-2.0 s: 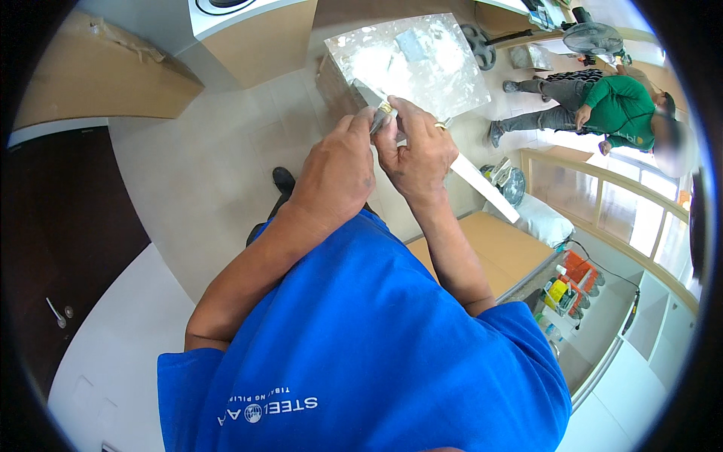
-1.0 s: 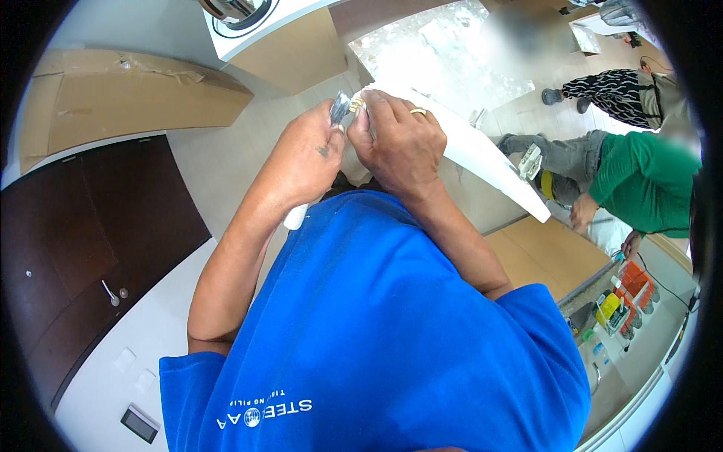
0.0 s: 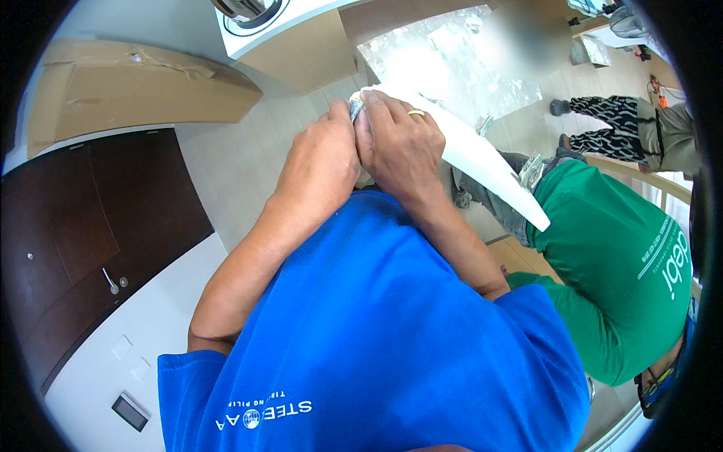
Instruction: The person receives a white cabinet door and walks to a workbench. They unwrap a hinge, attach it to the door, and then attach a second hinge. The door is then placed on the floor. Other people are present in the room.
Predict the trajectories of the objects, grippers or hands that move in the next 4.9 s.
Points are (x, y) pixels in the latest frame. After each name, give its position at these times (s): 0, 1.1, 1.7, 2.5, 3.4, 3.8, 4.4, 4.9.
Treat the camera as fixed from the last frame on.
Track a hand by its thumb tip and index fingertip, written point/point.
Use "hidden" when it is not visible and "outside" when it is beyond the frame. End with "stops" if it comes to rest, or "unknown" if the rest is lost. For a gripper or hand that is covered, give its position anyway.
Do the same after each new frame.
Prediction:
white cabinet door: (465, 151) (455, 137) (454, 136) (475, 129) (453, 138) (459, 162) (504, 79) (504, 79)
putty knife with pale handle: (352, 115) (297, 155) (301, 149) (282, 116) (314, 168) (309, 145) (348, 37) (360, 26)
left hand: (345, 133)/(341, 115) (327, 127)/(327, 131) (327, 124)/(337, 122) (325, 98)/(341, 92) (345, 123)/(339, 104) (339, 119)/(349, 109) (382, 21)/(393, 20) (407, 6)/(401, 16)
right hand: (361, 117)/(370, 96) (356, 120)/(360, 97) (357, 114)/(361, 93) (364, 97)/(370, 76) (360, 113)/(365, 93) (369, 118)/(373, 98) (410, 15)/(417, 8) (416, 21)/(416, 13)

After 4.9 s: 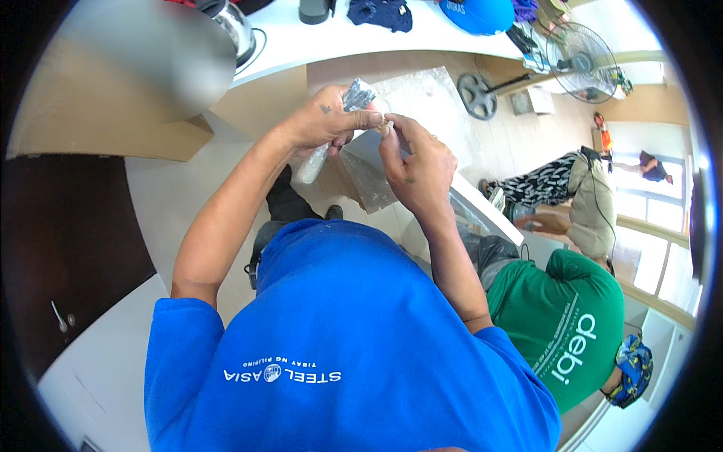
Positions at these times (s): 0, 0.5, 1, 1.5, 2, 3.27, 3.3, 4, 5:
white cabinet door: (458, 198) (468, 164) (470, 145) (470, 140) (465, 125) (409, 100) (412, 100) (442, 166) (432, 159)
putty knife with pale handle: (334, 131) (349, 84) (368, 70) (373, 62) (357, 58) (291, 44) (295, 48) (288, 36) (288, 36)
white edge banding strip: hidden hidden hidden hidden hidden hidden hidden (378, 105) (389, 145)
left hand: (383, 118)/(374, 119) (392, 110)/(400, 112) (406, 105)/(399, 109) (404, 84)/(389, 96) (397, 90)/(389, 103) (327, 59)/(320, 47) (322, 59)/(316, 46) (395, 94)/(368, 120) (394, 147)/(369, 158)
right hand: (388, 135)/(389, 121) (414, 126)/(410, 117) (393, 125)/(416, 102) (382, 92)/(409, 88) (393, 94)/(421, 103) (399, 81)/(419, 86) (396, 80)/(418, 82) (391, 91)/(404, 100) (473, 145)/(497, 150)

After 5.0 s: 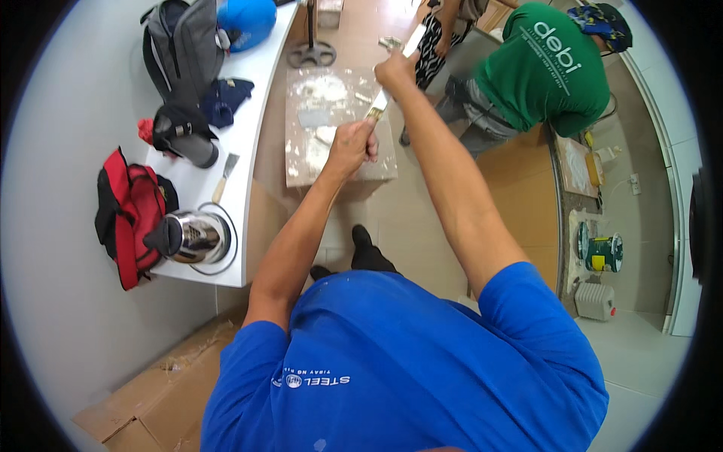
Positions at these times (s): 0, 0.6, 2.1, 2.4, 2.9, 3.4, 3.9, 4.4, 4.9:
white cabinet door: (381, 102) (374, 114) (378, 95) (390, 100) (391, 100) (389, 102) (378, 109) (384, 107) (401, 72)
white edge banding strip: (368, 123) (347, 169) (333, 204) (367, 179) (356, 206) (277, 307) (289, 124) (328, 108) (333, 99)
left hand: (372, 120)/(371, 142) (339, 195)/(341, 215) (327, 236)/(331, 245) (353, 208)/(352, 212) (344, 244)/(341, 247) (306, 296)/(302, 292) (282, 147)/(282, 136) (339, 131)/(333, 128) (396, 152)/(405, 116)
right hand: (383, 66)/(392, 50) (386, 49)/(392, 49) (385, 42)/(378, 38) (410, 43)/(403, 38) (409, 43)/(402, 38) (394, 62)/(390, 49) (383, 67)/(381, 61) (389, 79)/(389, 64) (386, 71)/(400, 63)

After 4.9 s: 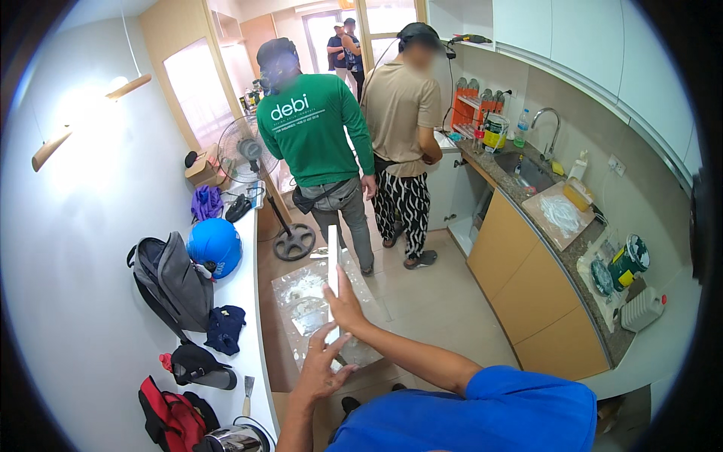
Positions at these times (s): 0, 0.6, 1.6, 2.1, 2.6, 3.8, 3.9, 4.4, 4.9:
white cabinet door: (333, 288) (339, 293) (341, 294) (340, 327) (341, 326) (335, 340) (338, 342) (345, 334) (350, 336)
white edge banding strip: hidden hidden hidden hidden hidden (327, 397) (331, 398) (333, 398) (347, 395)
left hand: (355, 365)/(347, 336) (349, 354)/(354, 335) (259, 287)/(260, 292) (295, 405)/(303, 400) (312, 401)/(318, 395) (323, 395)/(336, 405) (328, 396)/(340, 405) (332, 398)/(343, 406) outside
right hand: (324, 288)/(335, 267) (339, 366)/(344, 357) (329, 308)/(324, 296) (333, 357)/(327, 358) (335, 351)/(333, 353) (321, 335)/(335, 307) (324, 338)/(336, 311) (334, 335)/(334, 320) (335, 328)/(334, 316)

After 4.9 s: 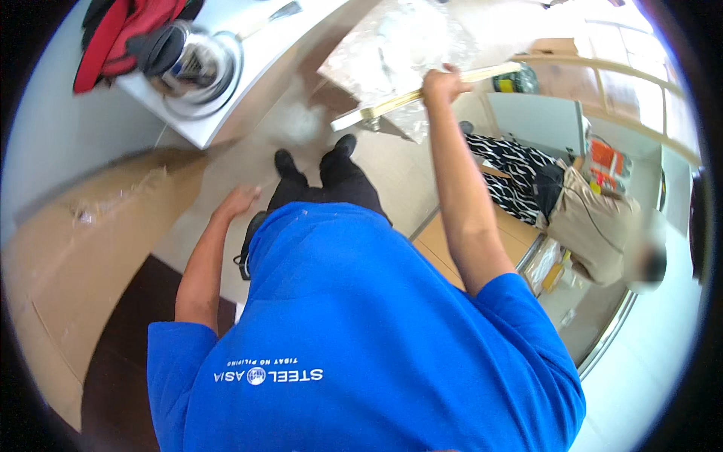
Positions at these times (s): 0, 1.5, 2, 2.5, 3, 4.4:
white cabinet door: (427, 90) (416, 90) (412, 91) (413, 92) (415, 92) (439, 68)
white edge banding strip: (348, 120) (328, 153) (329, 143) (345, 135) hidden hidden
left hand: (269, 178)/(268, 175) (308, 176)/(304, 183) (240, 242)/(240, 246) (344, 132)/(337, 134) (249, 218)/(248, 222) (427, 43)/(416, 43)
right hand: (430, 71)/(440, 64) (429, 64)/(435, 56) (438, 69)/(441, 59) (441, 74)/(441, 64) (441, 80)/(439, 67) (397, 66)/(428, 51)

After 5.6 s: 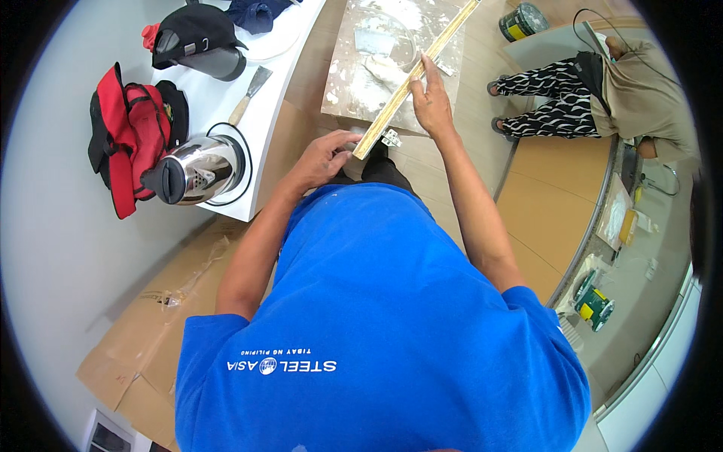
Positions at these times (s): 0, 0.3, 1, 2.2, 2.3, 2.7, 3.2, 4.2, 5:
white cabinet door: (412, 77) (420, 90) (429, 82) (380, 57) (382, 54) (390, 55) (412, 62) (392, 76) (393, 71)
left hand: (350, 157)/(362, 140) (364, 153)/(376, 138) (380, 153)/(387, 131) (350, 64)/(347, 55) (355, 58)/(353, 49) (346, 57)/(345, 50) (368, 98)/(364, 94) (376, 136)/(367, 132) (376, 139)/(371, 138)
right hand: (413, 79)/(425, 56) (433, 89)/(445, 66) (434, 95)/(447, 74) (385, 117)/(380, 122) (387, 106)/(377, 111) (407, 92)/(404, 92) (453, 78)/(453, 75) (440, 81)/(439, 72) (396, 122)/(390, 113)

